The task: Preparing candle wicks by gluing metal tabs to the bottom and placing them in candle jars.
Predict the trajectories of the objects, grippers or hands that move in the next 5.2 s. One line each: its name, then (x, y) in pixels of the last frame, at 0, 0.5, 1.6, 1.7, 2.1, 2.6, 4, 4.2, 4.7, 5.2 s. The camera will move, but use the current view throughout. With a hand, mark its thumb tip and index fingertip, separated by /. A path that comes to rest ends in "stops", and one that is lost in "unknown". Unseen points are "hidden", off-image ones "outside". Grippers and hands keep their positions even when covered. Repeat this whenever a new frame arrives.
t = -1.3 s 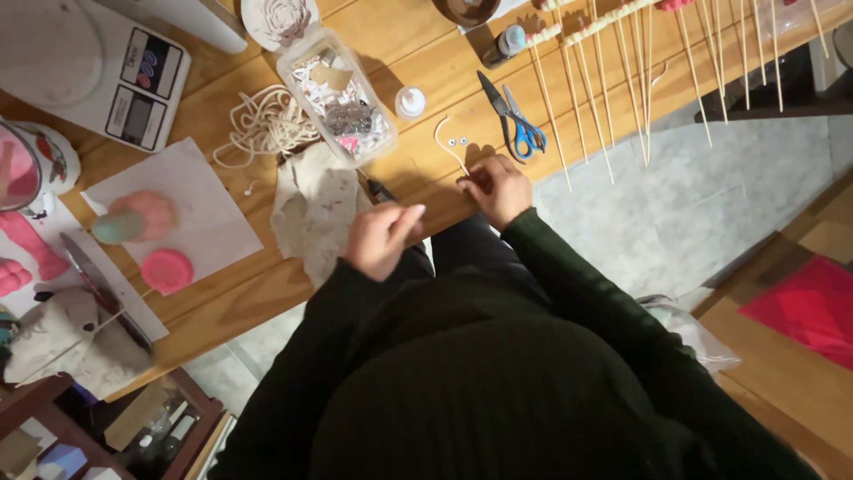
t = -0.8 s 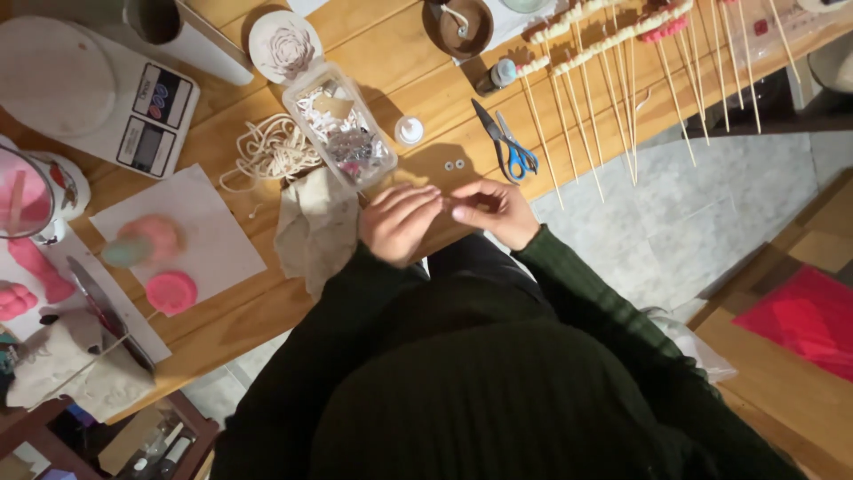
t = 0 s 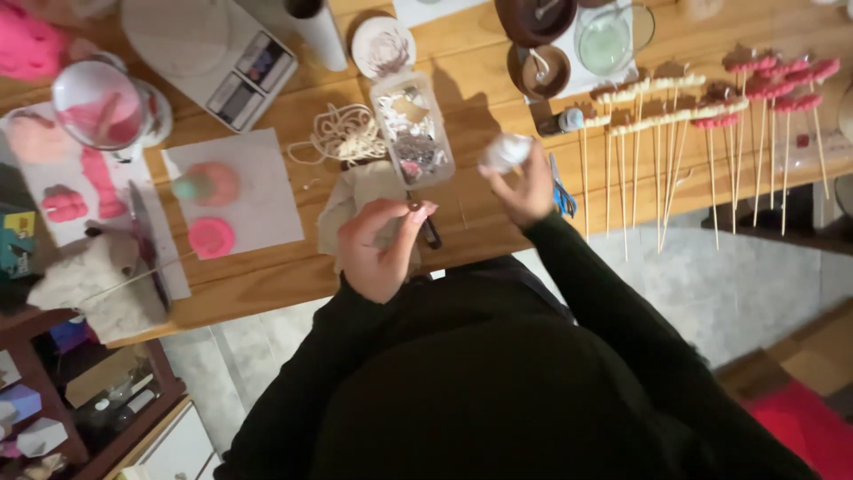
translucent squeeze glue bottle: (507, 152) outside (727, 334) (728, 335) (718, 358) (708, 366) (822, 412) (847, 389) outside outside
short white wick with metal tab: (414, 209) (515, 282) (509, 338) (506, 341) (513, 331) (506, 325) (530, 350) (564, 328) (626, 320) (632, 314)
left hand: (432, 211)/(429, 212) (514, 285)/(509, 279) (515, 334)/(527, 318) (516, 336)/(528, 322) (518, 342)/(517, 329) (508, 329)/(513, 319) (537, 353)/(539, 343) (559, 338)/(566, 328) (628, 331)/(632, 318) (643, 326)/(648, 318)
right hand: (475, 175)/(504, 147) outside outside/(743, 295) outside/(743, 294) outside/(726, 325) outside/(710, 330) outside/(846, 395) outside outside outside

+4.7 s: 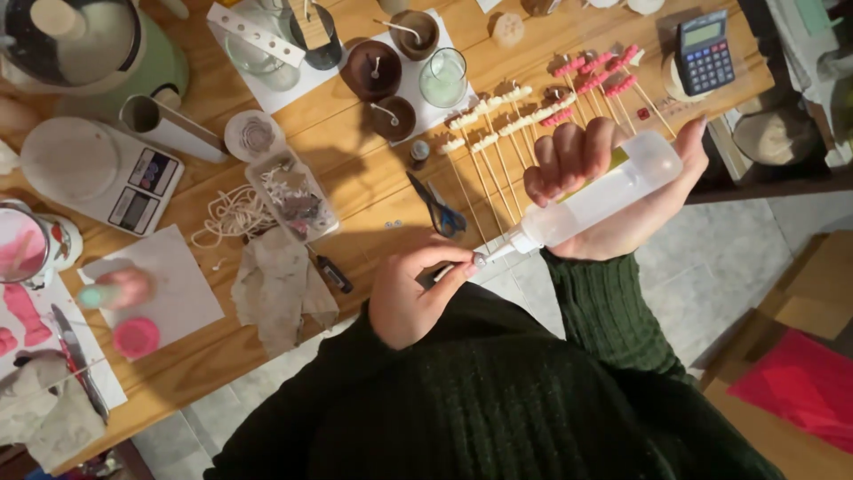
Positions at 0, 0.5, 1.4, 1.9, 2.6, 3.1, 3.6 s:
right hand: (704, 128)/(601, 183) (706, 108)/(603, 178) (707, 127)/(608, 183) (694, 125)/(609, 182) (683, 124)/(604, 177) (698, 128)/(607, 181) (685, 121)/(606, 175)

